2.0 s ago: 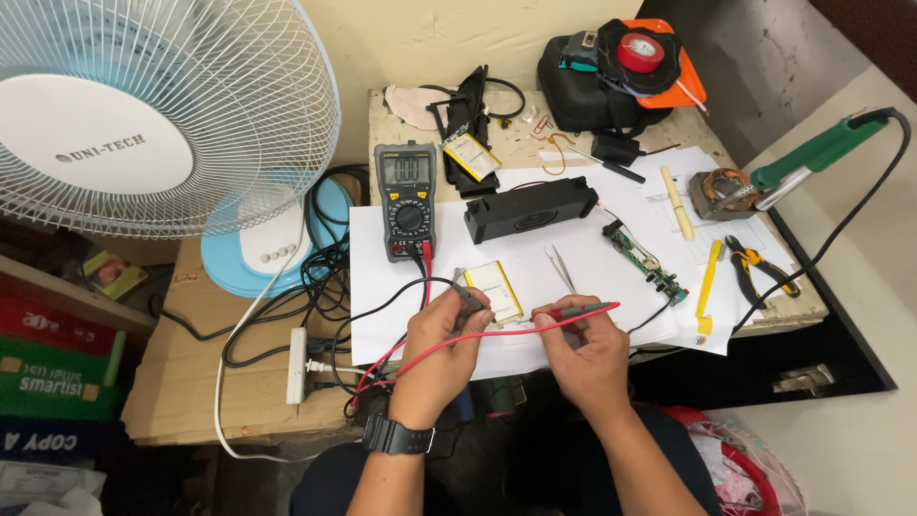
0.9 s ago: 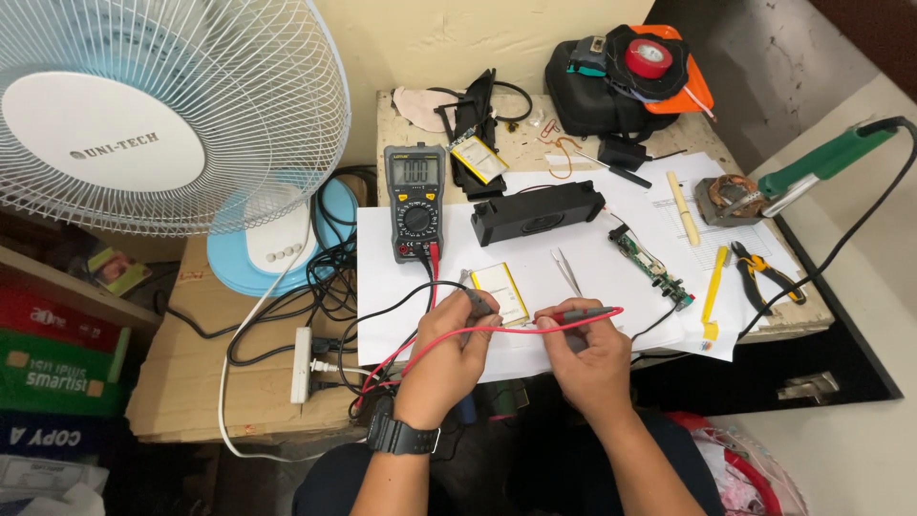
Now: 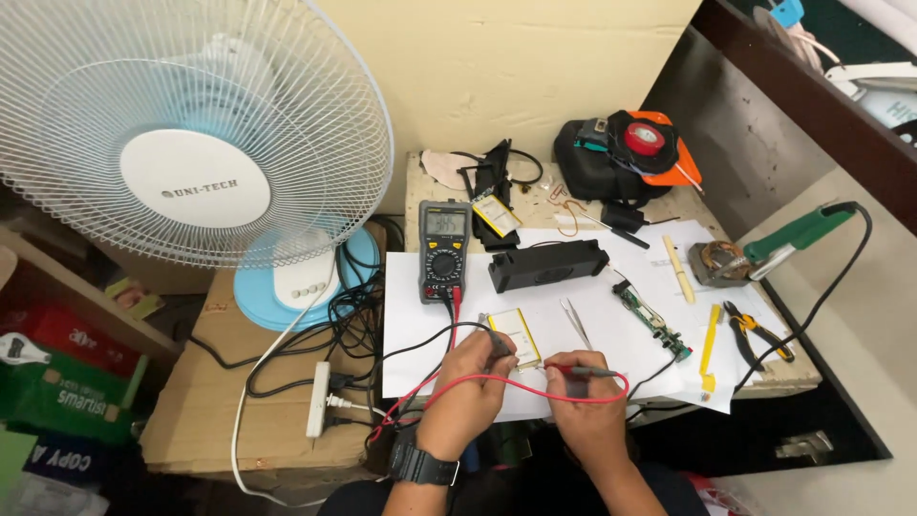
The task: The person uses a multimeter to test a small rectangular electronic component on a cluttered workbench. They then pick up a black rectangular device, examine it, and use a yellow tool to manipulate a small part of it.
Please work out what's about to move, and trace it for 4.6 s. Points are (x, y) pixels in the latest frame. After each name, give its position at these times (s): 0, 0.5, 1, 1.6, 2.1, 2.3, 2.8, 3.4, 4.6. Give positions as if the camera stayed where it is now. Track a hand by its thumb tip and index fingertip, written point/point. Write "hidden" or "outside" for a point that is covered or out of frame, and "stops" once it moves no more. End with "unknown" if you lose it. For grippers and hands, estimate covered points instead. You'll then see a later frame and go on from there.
red-lead multimeter probe: (583, 371) (578, 374) (588, 370) (571, 387) (570, 388) (574, 395) (543, 488) outside outside
black-lead multimeter probe: (497, 344) (498, 344) (499, 344) (497, 344) (497, 345) (496, 346) (506, 463) outside outside
left hand: (510, 359)/(512, 355) (509, 358)/(511, 356) (511, 358)/(512, 354) (510, 358)/(512, 352) (511, 357)/(512, 351) (510, 358)/(512, 352) (523, 485)/(531, 458) outside outside/(245, 505)
right hand: (553, 370)/(556, 363) (553, 372)/(557, 365) (558, 366)/(562, 362) (550, 376)/(556, 375) (550, 377)/(555, 377) (550, 379)/(556, 378) (566, 473)/(556, 462) outside outside

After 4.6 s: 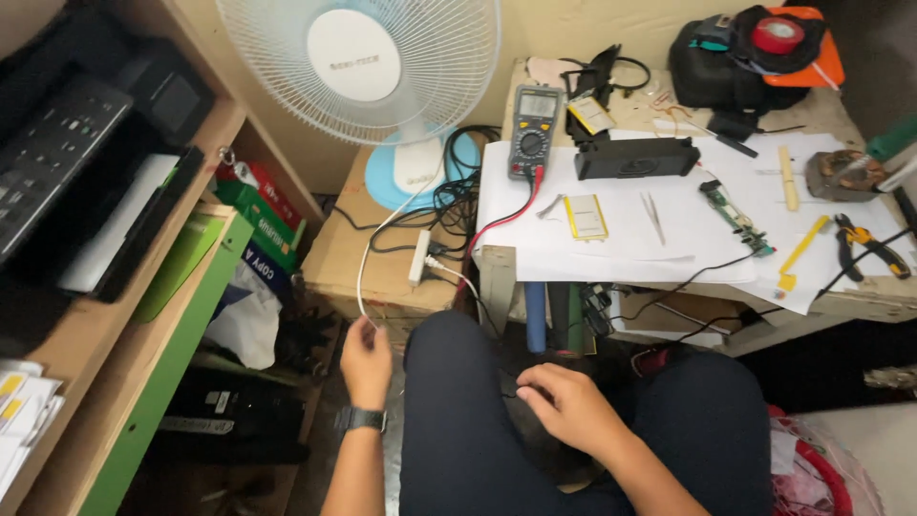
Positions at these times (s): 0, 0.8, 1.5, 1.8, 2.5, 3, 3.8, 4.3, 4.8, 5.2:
left hand: (381, 331)/(368, 316) (529, 140)/(521, 138) (547, 160)/(532, 166) (562, 334)/(558, 332) (578, 317)/(581, 330) (586, 327)/(578, 343) (570, 329)/(570, 316) (581, 335)/(569, 354) (633, 332)/(615, 279) (638, 360)/(607, 305)
right hand: (523, 390)/(519, 390) (548, 369)/(545, 368) (547, 376)/(541, 368) (569, 342)/(580, 361) (607, 322)/(602, 319) (605, 327)/(599, 324) (599, 341)/(599, 326) (580, 346)/(584, 310) (583, 370)/(575, 339) (618, 402)/(606, 363)

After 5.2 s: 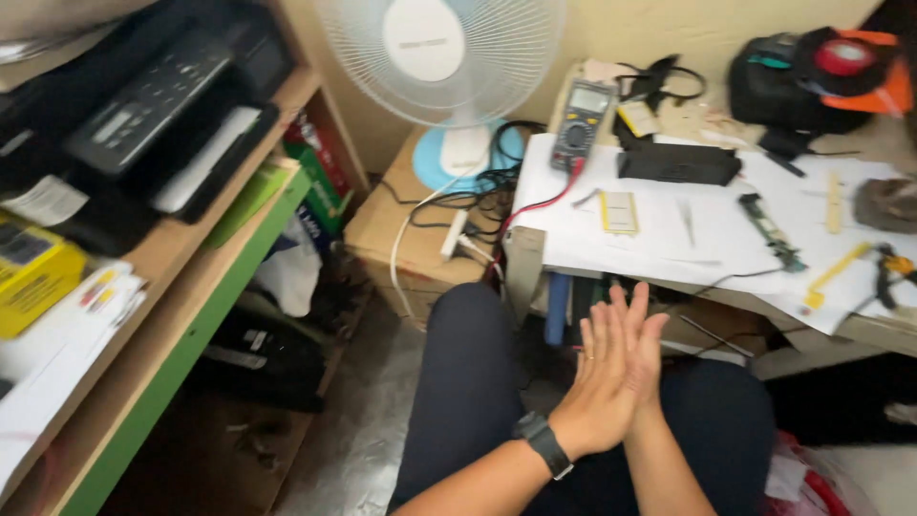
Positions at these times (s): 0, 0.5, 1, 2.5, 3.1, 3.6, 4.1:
thin black cable: hidden hidden hidden hidden (577, 334) (632, 340) (638, 359)
left hand: (639, 351)/(620, 300) (524, 301)/(532, 295) (514, 297)/(524, 294) (589, 438)/(595, 433) (559, 313)/(566, 310) (545, 302)/(547, 322) (547, 327)/(550, 350)
right hand: (619, 402)/(614, 365) (740, 357)/(722, 345) (709, 362)/(696, 349) (542, 404)/(548, 402) (591, 372)/(593, 384) (736, 396)/(711, 387) (831, 381)/(741, 375)

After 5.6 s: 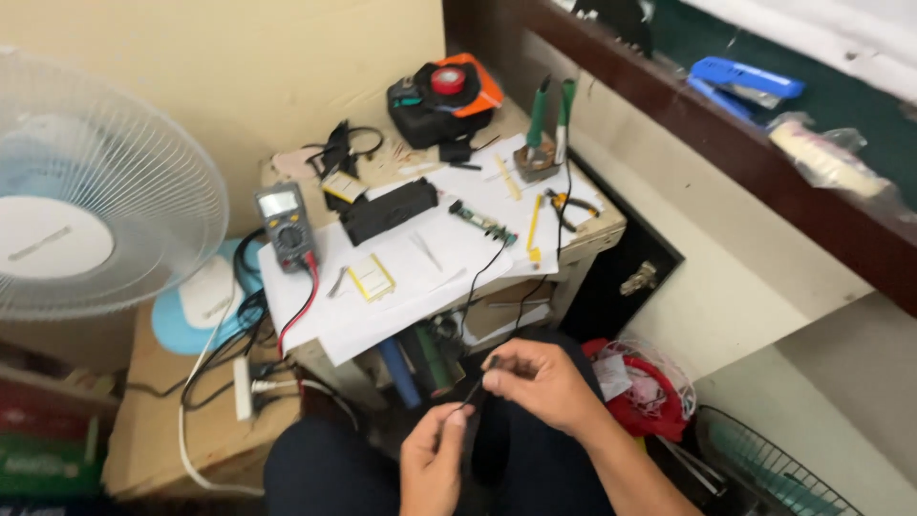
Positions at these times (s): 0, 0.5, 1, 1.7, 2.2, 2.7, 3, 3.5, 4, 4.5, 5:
yellow and black cutting pliers: (567, 205) (572, 201) (619, 240) (456, 462) (466, 452) (468, 457) (458, 483) (472, 452) (489, 444) (463, 457) (461, 460)
thin black cable: (474, 390) hidden hidden (418, 451) (435, 447) (433, 450) (438, 465) (441, 456) (455, 462) (438, 431) (443, 436)
right hand: (487, 378)/(488, 368) (565, 212)/(570, 197) (623, 242)/(619, 222) (448, 477)/(437, 440) (456, 465)/(450, 429) (456, 472)/(450, 448) (449, 495)/(445, 483) (456, 470)/(450, 437) (467, 453)/(464, 444) (452, 471)/(442, 437) (447, 474)/(435, 444)

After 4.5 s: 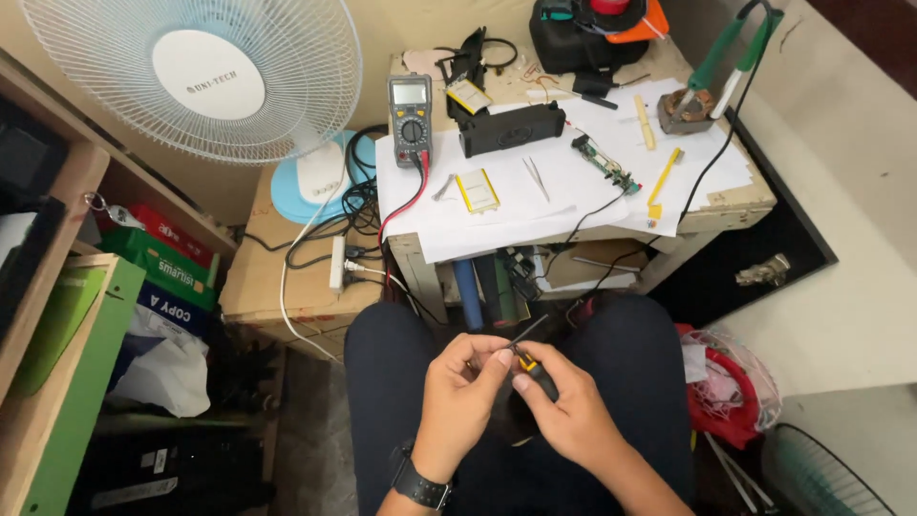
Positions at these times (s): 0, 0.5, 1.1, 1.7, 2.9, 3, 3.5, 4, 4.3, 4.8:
yellow and black cutting pliers: (533, 370) (533, 371) (556, 359) (537, 371) (534, 381) (533, 379) (532, 384) (528, 382) (496, 357) (497, 358)
thin black cable: (519, 338) (523, 343) (530, 347) (522, 346) (520, 357) (520, 356) (523, 357) (511, 357) (469, 347) (477, 340)
left hand: (506, 355)/(512, 348) (515, 365)/(515, 354) (517, 371)/(520, 363) (518, 365)/(523, 361) (504, 370)/(517, 383) (503, 370)/(516, 383) (505, 374)/(515, 395) (519, 384)/(481, 403) (496, 362)/(455, 384) (494, 361)/(444, 392)
right hand: (520, 378)/(516, 348) (517, 378)/(511, 350) (537, 364)/(531, 338) (520, 376)/(515, 347) (515, 386)/(507, 364) (514, 386)/(505, 367) (510, 389)/(504, 373) (516, 386)/(506, 360) (495, 366)/(484, 338) (490, 368)/(482, 345)

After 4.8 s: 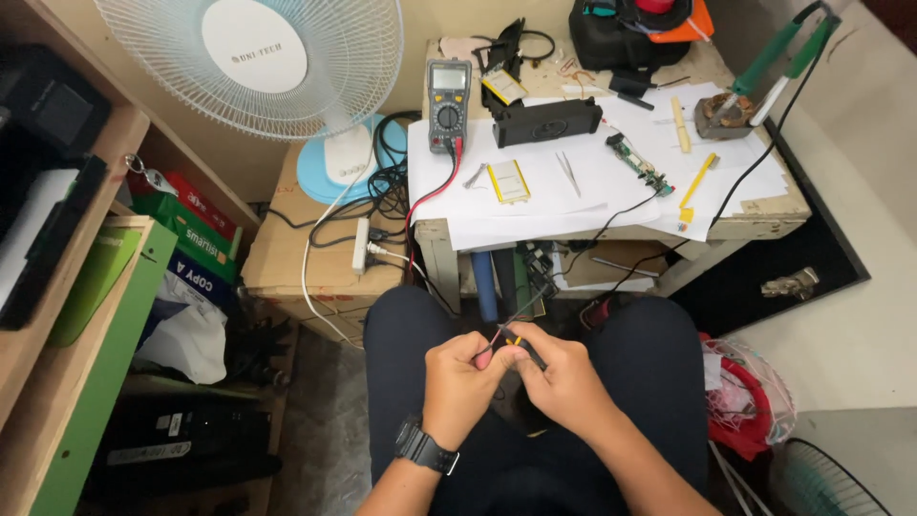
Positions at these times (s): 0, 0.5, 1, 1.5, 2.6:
yellow and black cutting pliers: (521, 345) (585, 322) (768, 176) stops
thin black cable: (504, 325) (514, 309) (580, 321) (592, 332) (519, 287)
left hand: (519, 348)/(469, 374) (516, 332)/(521, 340) (583, 333)/(579, 335) (587, 339)/(581, 344) (508, 306)/(511, 309)
right hand: (515, 354)/(507, 332) (581, 328)/(576, 297) (749, 180)/(772, 165) (616, 320)/(605, 304) (631, 109)/(626, 107)

